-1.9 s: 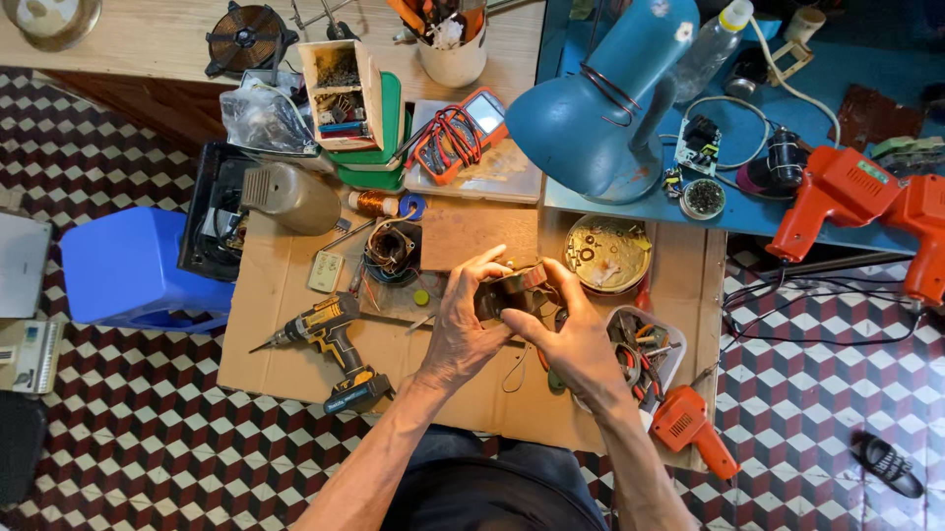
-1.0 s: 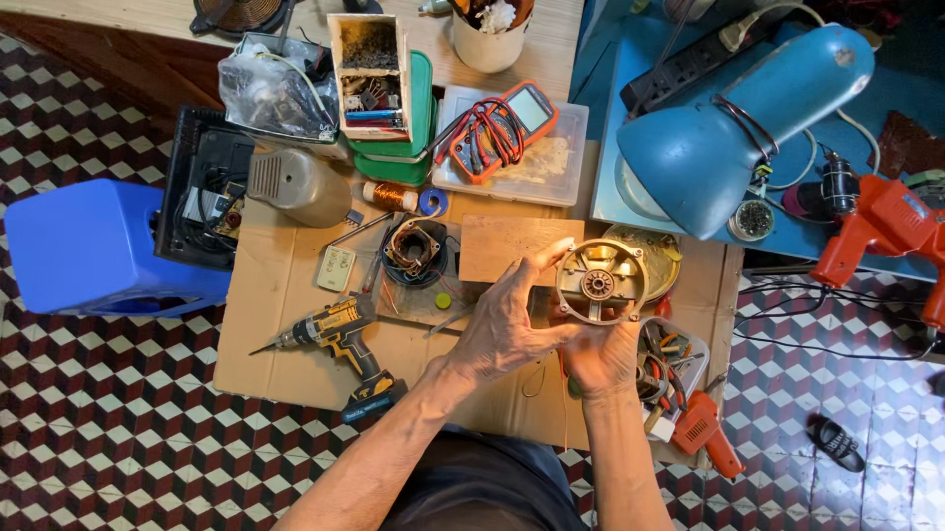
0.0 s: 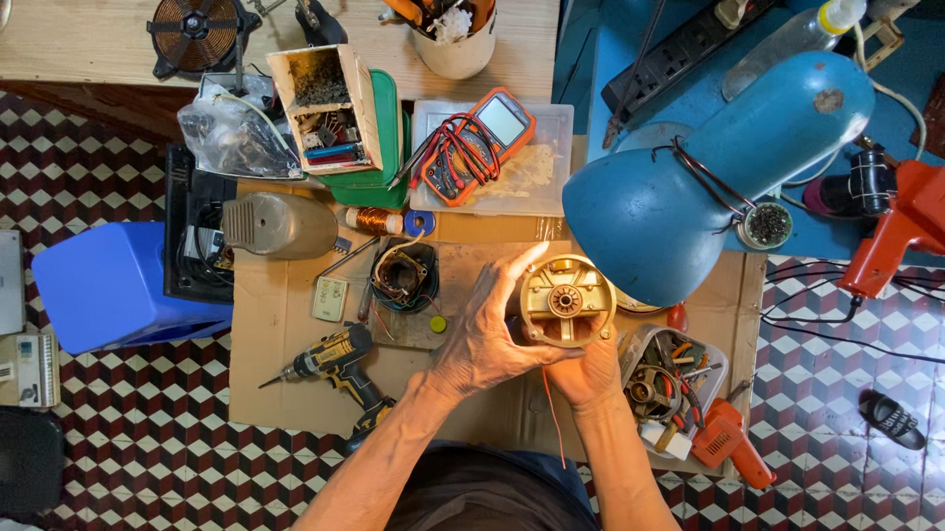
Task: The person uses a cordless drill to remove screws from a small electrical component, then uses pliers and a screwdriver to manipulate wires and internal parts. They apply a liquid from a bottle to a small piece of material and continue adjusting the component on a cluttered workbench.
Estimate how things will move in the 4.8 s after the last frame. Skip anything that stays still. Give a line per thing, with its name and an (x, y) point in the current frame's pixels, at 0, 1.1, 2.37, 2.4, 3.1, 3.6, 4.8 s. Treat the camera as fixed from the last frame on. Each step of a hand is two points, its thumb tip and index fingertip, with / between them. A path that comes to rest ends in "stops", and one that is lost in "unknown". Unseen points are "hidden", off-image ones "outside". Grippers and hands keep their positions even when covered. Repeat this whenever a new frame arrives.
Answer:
round metal motor housing: (565, 301) (471, 284) (522, 260) (522, 259) (507, 261) stops
metal tweezers: hidden hidden hidden hidden hidden (498, 385) (754, 284)
crumpled white tissue: hidden hidden (682, 276) (682, 276) (682, 276) (682, 276) (705, 284)
left hand: (573, 356)/(540, 247) (508, 307)/(458, 257) (533, 292)/(514, 226) (533, 292)/(515, 227) (453, 354)/(431, 323) (514, 379)/(510, 375) (688, 294)/(672, 289)
right hand: (599, 292)/(570, 275) (554, 347)/(543, 328) (533, 318)/(538, 317) (529, 318)/(534, 318) (473, 335)/(468, 357) (508, 429)/(511, 439) (730, 311)/(720, 308)

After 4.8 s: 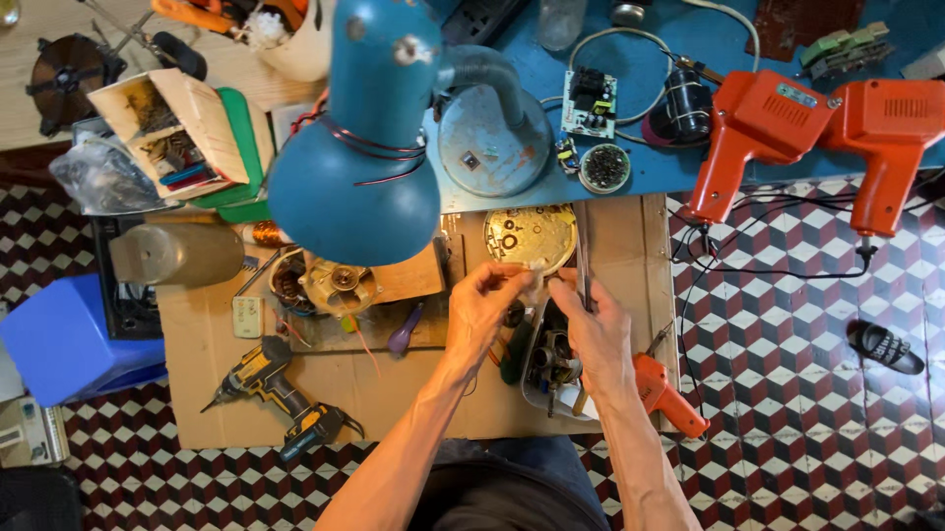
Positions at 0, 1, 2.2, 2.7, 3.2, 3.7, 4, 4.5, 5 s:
round metal motor housing: (340, 282) (340, 282) (340, 282) (340, 282) (340, 282) (340, 282) (340, 282) (333, 280) (363, 268)
metal tweezers: (583, 258) (533, 297) (534, 243) (547, 271) (428, 344) (417, 369) (406, 371) (329, 315) (329, 312)
crumpled white tissue: (533, 267) (465, 312) hidden hidden hidden hidden hidden hidden hidden
small white tissue wad: hidden hidden (451, 324) (435, 305) (413, 306) (388, 339) (372, 347) (299, 302) (302, 298)
left hand: (524, 279)/(519, 275) (415, 314)/(432, 299) (446, 329)/(446, 308) (428, 309)/(440, 292) (395, 323)/(409, 300) (369, 348)/(378, 320) (347, 361)/(353, 329) (331, 341)/(230, 271) (357, 316)/(287, 262)
right hand: (559, 291)/(559, 288) (500, 310)/(506, 309) (523, 264)/(544, 248) (548, 281)/(563, 290) (435, 373)/(441, 338) (424, 396)/(432, 367) (415, 392)/(423, 376) (340, 323)/(350, 319) (332, 319)/(345, 317)

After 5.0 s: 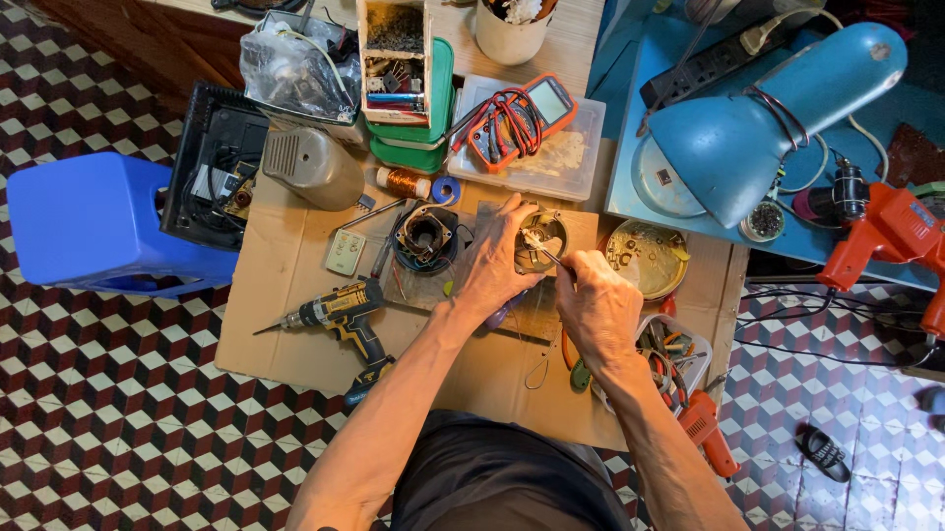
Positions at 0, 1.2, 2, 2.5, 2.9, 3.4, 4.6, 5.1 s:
round metal motor housing: (539, 240) (543, 238) (547, 234) (554, 229) (554, 231) (550, 233) (560, 232) (560, 231)
small white tissue wad: (533, 240) (540, 235) (553, 238) (557, 239) (549, 234) (552, 234) hidden hidden
left hand: (544, 276)/(530, 207) (548, 279)/(534, 206) (555, 273)/(540, 200) (558, 265)/(548, 191) (557, 268)/(547, 196) (556, 270)/(542, 199) (560, 270)/(550, 203) (559, 274)/(553, 206)
right hand: (558, 265)/(567, 269) (563, 269)/(569, 268) (572, 271)/(577, 269) (580, 265)/(584, 264) (577, 260)/(582, 262) (572, 250)/(576, 253) (569, 244)/(566, 251) (583, 250)/(587, 260)

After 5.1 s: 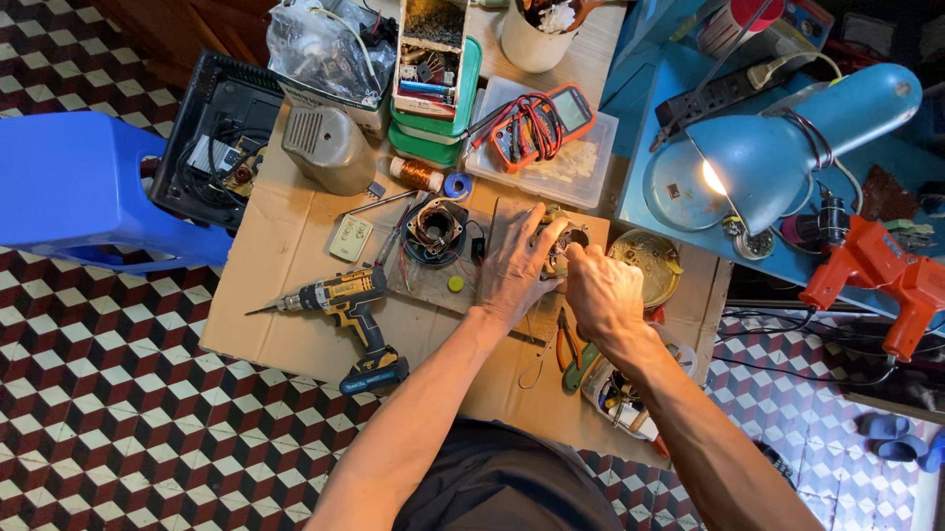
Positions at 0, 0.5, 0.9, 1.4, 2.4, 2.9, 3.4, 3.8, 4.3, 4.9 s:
round metal motor housing: (561, 245) (561, 243) (560, 246) (558, 244) (558, 245) (557, 246) (558, 245) (557, 249) (542, 246) (535, 236)
metal tweezers: (567, 263) (566, 261) hidden hidden hidden (566, 266) (569, 271) (571, 275) (648, 308) (649, 309)
right hand: (583, 265)/(585, 275) (570, 267)/(568, 273) (568, 268)/(566, 277) (579, 274)/(574, 251) (582, 271)/(581, 263) (572, 265)/(571, 275) (567, 262)/(559, 280) (586, 279)/(581, 291) (652, 312)/(648, 315) (637, 303)/(647, 293)

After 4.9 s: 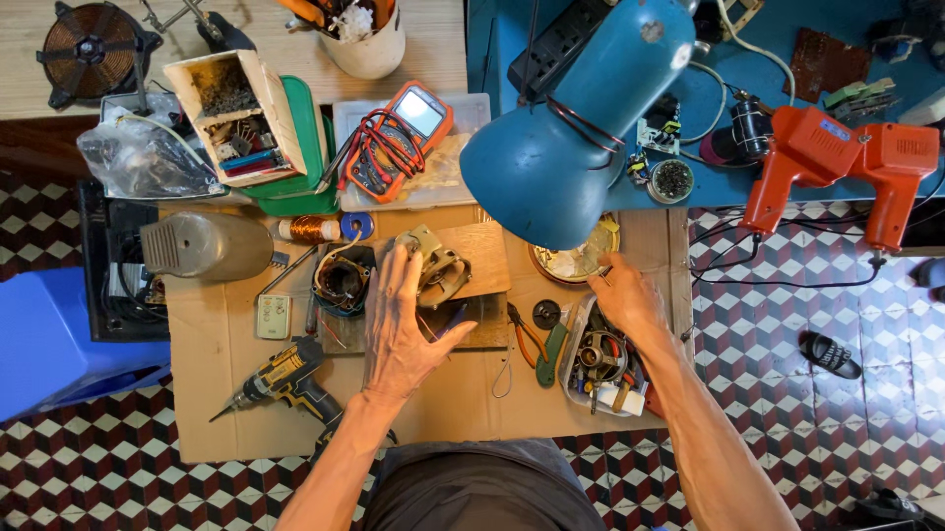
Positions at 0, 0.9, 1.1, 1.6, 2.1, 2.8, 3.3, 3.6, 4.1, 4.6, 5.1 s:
metal tweezers: (603, 284) (610, 278) (644, 303) (624, 331) (649, 309) (623, 324) (625, 324) (578, 344) (572, 377) (576, 374) (557, 373)
crumpled white tissue: (586, 258) (583, 261) (578, 261) (589, 283) (605, 314) (586, 325) (571, 316) (546, 307) (538, 323) (538, 329) (535, 335)
left hand: (470, 322)/(414, 253) (572, 268)/(584, 252) (577, 265)/(576, 250) (572, 269)/(568, 267) (581, 310)/(591, 313) (583, 336)/(574, 320) (565, 328)/(570, 318) (542, 320)/(546, 308) (527, 332)/(542, 327) (526, 339)/(543, 330) (524, 347)/(544, 339)
right hand: (592, 278)/(604, 259) (604, 284)/(610, 273) (638, 306)/(645, 295) (630, 355)/(635, 348) (666, 313)/(636, 315) (595, 340)/(586, 326) (614, 346)/(598, 328) (582, 370)/(569, 352) (593, 375)/(561, 362) (589, 383)/(564, 379) (572, 383)/(549, 379)

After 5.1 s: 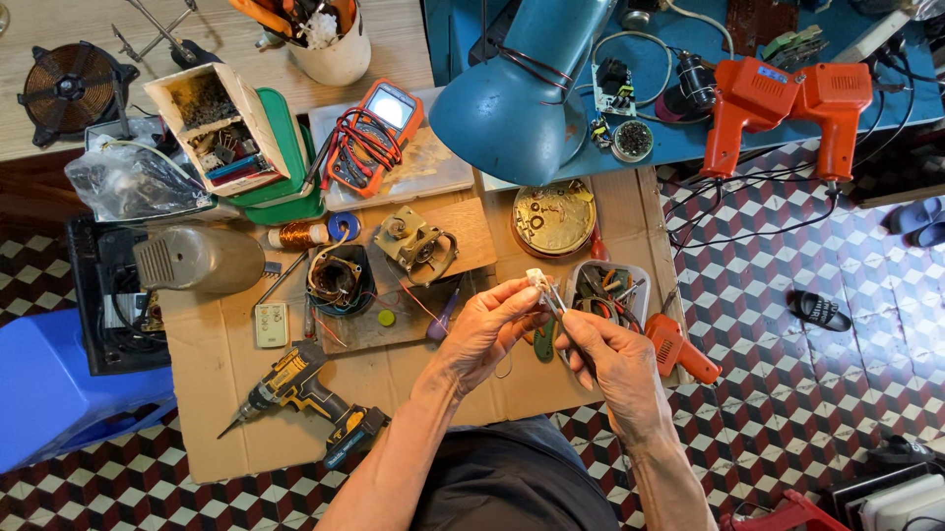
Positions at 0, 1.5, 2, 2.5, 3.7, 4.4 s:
metal tweezers: (563, 314) (566, 314) (565, 321) (570, 333) (549, 360) (551, 359)
crumpled white tissue: (537, 279) (536, 275) (542, 281) (550, 297) (532, 323) (531, 321)
left hand: (529, 291)/(546, 284) (522, 280)/(545, 270) (529, 286)/(549, 278) (529, 296)/(558, 293) (525, 327)/(545, 324) (521, 323)/(544, 321)
right hand: (577, 320)/(556, 323) (564, 332)/(569, 316) (562, 339)/(569, 323) (568, 350)/(570, 343) (568, 382)/(551, 382) (569, 380)/(552, 381)

